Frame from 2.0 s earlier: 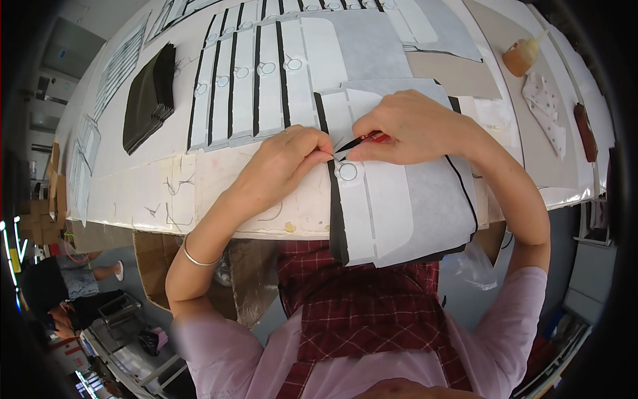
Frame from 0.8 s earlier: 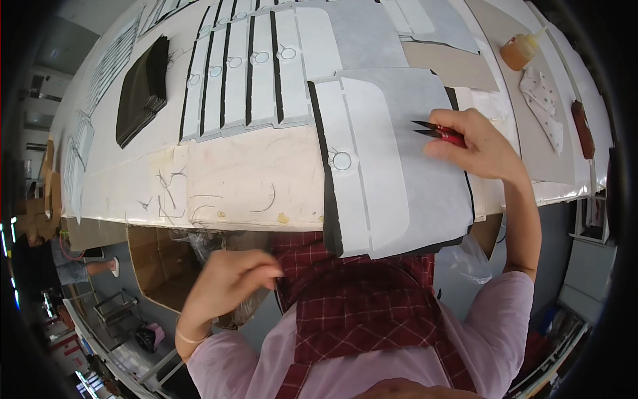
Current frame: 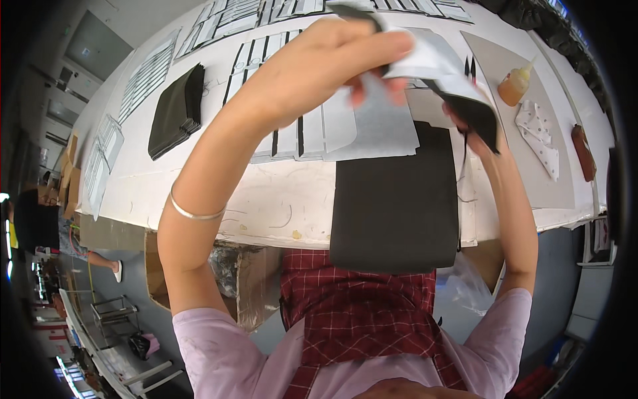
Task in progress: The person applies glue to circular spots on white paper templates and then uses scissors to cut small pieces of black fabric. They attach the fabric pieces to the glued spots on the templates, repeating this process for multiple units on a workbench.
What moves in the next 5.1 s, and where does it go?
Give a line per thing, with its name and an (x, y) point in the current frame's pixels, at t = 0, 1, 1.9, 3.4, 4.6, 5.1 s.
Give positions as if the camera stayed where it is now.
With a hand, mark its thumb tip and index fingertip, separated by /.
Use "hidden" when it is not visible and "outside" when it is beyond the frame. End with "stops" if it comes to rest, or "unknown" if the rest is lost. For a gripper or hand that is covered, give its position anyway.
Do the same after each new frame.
red-handled thread snips: (471, 80) (504, 167) (455, 196) (440, 266) (354, 252) (349, 254)
black panel with grey-white backing: (439, 72) (369, 96) stops
black panel with grey-white backing: (394, 199) (394, 199) (394, 199) (384, 224) (377, 201) (377, 201)
left hand: (414, 46)/(397, 86) (419, 193)/(422, 180) (444, 185)/(438, 184) (417, 201)/(400, 216) (318, 198)/(317, 191) (322, 195)/(319, 192)
right hand: (449, 85)/(462, 97) (493, 167)/(500, 174) (452, 201)/(464, 201) (413, 257)/(431, 267) (369, 242)/(377, 234) (362, 242)/(373, 237)

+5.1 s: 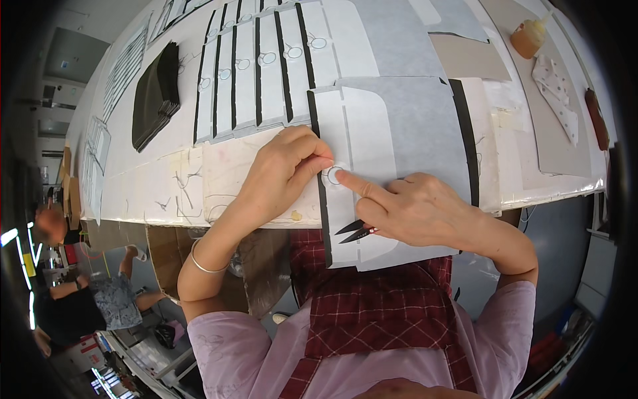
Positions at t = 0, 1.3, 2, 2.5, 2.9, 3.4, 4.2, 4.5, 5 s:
red-handled thread snips: (361, 229) (362, 234) (362, 233) (362, 233) (363, 232) (355, 144) (394, 115) (442, 112) (486, 124)
black panel with grey-white backing: (391, 170) (391, 170) (391, 170) (391, 170) (391, 170) (391, 170) (391, 170) (391, 173) (505, 52)
left hand: (324, 163)/(320, 159) (322, 169)/(316, 163) (313, 164)/(309, 157) (265, 158)/(257, 147) (307, 172)/(305, 160) (312, 162)/(308, 154) (247, 223)/(241, 207) (327, 250)/(319, 263) unknown
right hand: (375, 215)/(387, 209) (373, 222)/(387, 213) (373, 223)/(384, 212) (373, 223)/(385, 211) (373, 224)/(381, 209) (351, 161)/(385, 146) (386, 140)/(413, 121) (426, 136)/(452, 129) (478, 100)/(450, 93)

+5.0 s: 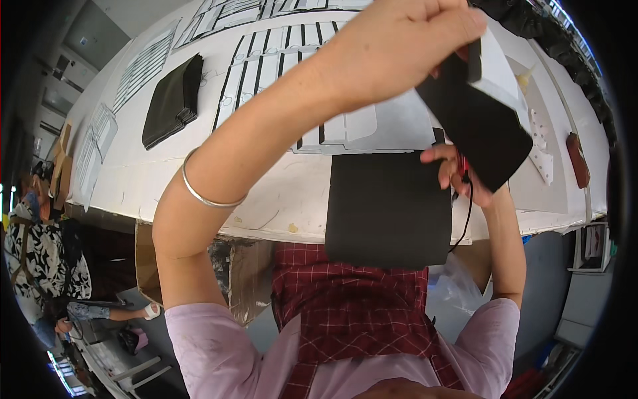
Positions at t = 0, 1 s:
red-handled thread snips: (462, 165) (454, 91)
black panel with grey-white backing: (478, 105) (402, 100)
left hand: (478, 11)/(457, 51) (369, 141)/(340, 142)
right hand: (456, 145)/(434, 139) (432, 104)/(452, 107)

